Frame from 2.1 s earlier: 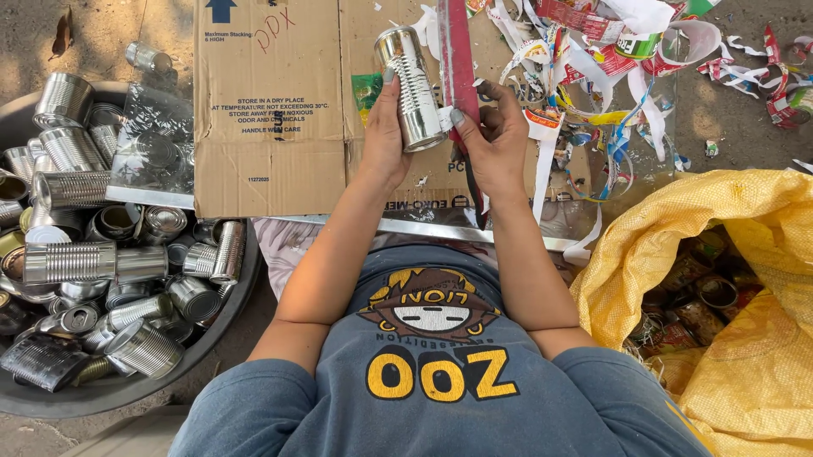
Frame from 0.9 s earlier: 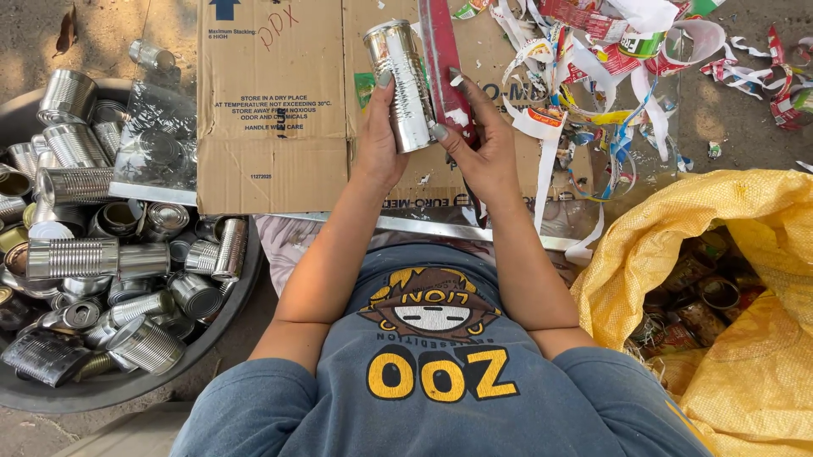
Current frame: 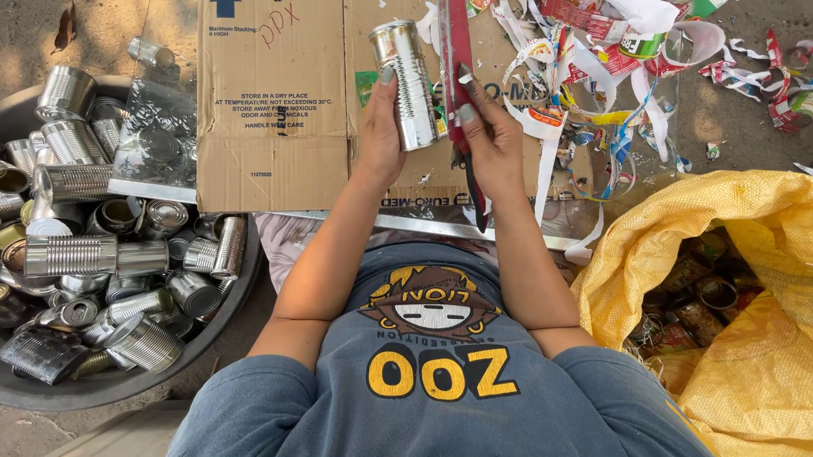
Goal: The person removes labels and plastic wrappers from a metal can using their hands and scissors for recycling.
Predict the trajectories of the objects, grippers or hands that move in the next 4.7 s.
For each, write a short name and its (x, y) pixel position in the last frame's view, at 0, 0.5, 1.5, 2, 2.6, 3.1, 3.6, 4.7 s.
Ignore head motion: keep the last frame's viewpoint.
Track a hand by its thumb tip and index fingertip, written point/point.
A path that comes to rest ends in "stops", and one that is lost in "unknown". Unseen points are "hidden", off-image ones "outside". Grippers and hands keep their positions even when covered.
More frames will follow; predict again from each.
ribbed silver tin can: (406, 85) (439, 113) (432, 136) (432, 135) (430, 136) (432, 137) (434, 138) (422, 136)
large red-bladed knife with black handle: (460, 86) (506, 71) (473, 77) (479, 71) (469, 74) (472, 74) (472, 73) (456, 79)
left hand: (388, 82)/(410, 73) (426, 104)/(438, 79) (426, 108)/(441, 114) (426, 112)/(443, 120) (426, 115)/(441, 126) (429, 119)/(441, 130) (431, 118)/(444, 128) (418, 106)/(435, 110)
right hand: (464, 115)/(466, 82) (509, 102)/(534, 58) (484, 116)/(492, 75) (490, 110)/(498, 71) (486, 117)/(490, 77) (491, 115)/(495, 77) (490, 114)/(494, 78) (482, 122)/(479, 85)

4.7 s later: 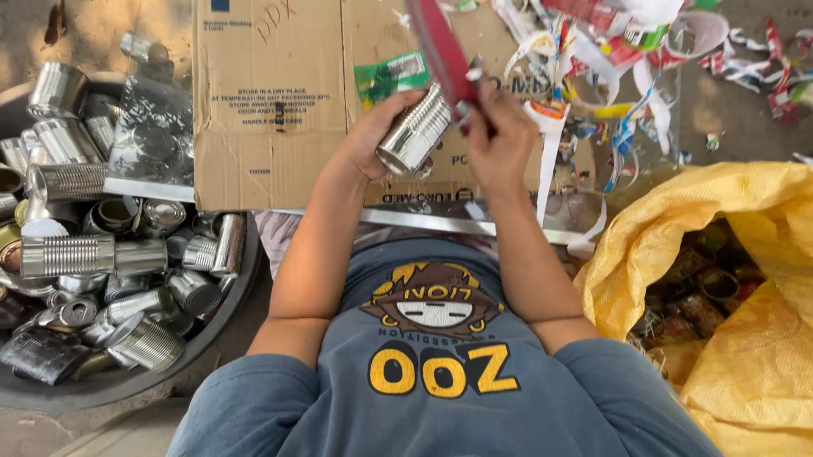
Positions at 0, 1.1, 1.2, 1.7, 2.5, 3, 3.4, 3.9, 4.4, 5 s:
ribbed silver tin can: (418, 129) (419, 124) (419, 126) (432, 106) (435, 113) (428, 109) (426, 108) (428, 110) (434, 108) (436, 108)
large red-bladed knife with black handle: (452, 71) (456, 68) (451, 68) (489, 62) (483, 82) (470, 64) (452, 64) (466, 60) (479, 65) (480, 68)
left hand: (414, 98)/(430, 103) (414, 90)/(434, 95) (412, 90)/(430, 94) (415, 84)/(435, 87) (426, 90)/(436, 85) (408, 86)/(430, 86) (417, 81)/(429, 74) (416, 79)/(427, 72) (419, 84)/(441, 83) (429, 82)/(440, 79)
right hand: (478, 114)/(475, 77) (473, 111)/(477, 69) (474, 110)/(473, 72) (488, 93)/(511, 52) (479, 116)/(496, 84) (477, 97)/(478, 60) (455, 107)/(468, 76) (452, 109)/(476, 71) (483, 95)/(487, 70) (478, 105)/(488, 75)

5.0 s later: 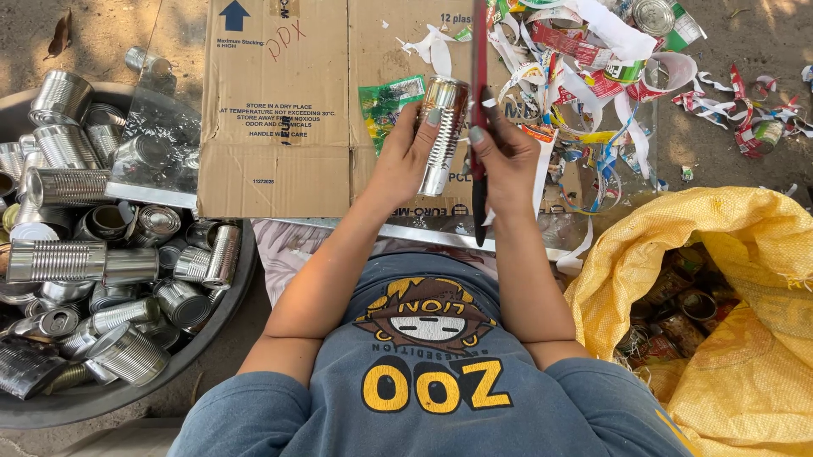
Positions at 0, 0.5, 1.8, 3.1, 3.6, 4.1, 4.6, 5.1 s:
ribbed silver tin can: (440, 136) (434, 132) (435, 137) (437, 132) (437, 133) (441, 132) (429, 126) (428, 122)
large red-bladed knife with black handle: (479, 102) (468, 95) (458, 97) (475, 102) (469, 96) (472, 102) (486, 104) (482, 92)
left hand: (435, 112)/(443, 110) (428, 104)/(429, 96) (422, 113)/(439, 105) (429, 113)/(430, 91) (425, 115)/(434, 102) (432, 116)/(438, 98) (405, 106)/(424, 105) (420, 113)/(421, 97)
right hand: (477, 134)/(486, 108) (441, 157)/(474, 106) (456, 145)/(471, 112) (468, 139)/(483, 113) (459, 134)/(476, 104) (470, 133)/(482, 110) (492, 119)/(491, 103) (461, 154)/(487, 103)

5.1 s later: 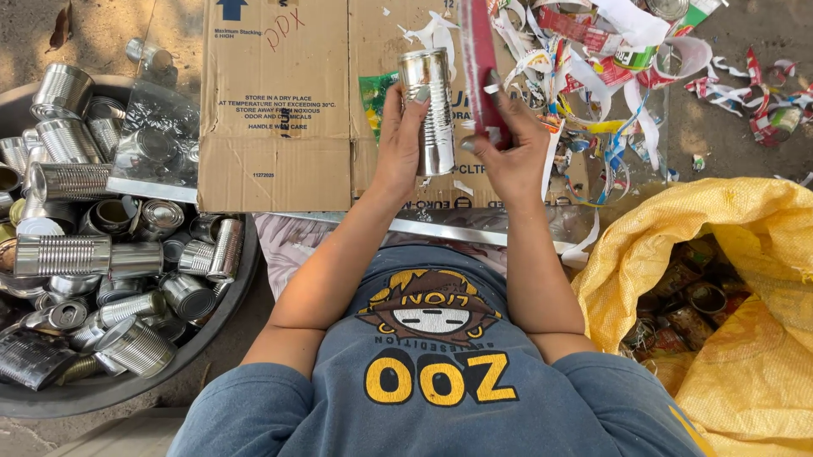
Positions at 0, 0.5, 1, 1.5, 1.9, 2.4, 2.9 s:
large red-bladed knife with black handle: (484, 79) (453, 91) (449, 91) (465, 88) (450, 87) (450, 97) (457, 99)
right hand: (462, 144)/(488, 90) (441, 151)/(464, 98) (450, 139)/(462, 105) (475, 121)/(477, 96) (453, 134)/(464, 105) (451, 132)/(462, 105) (459, 134)/(458, 115)

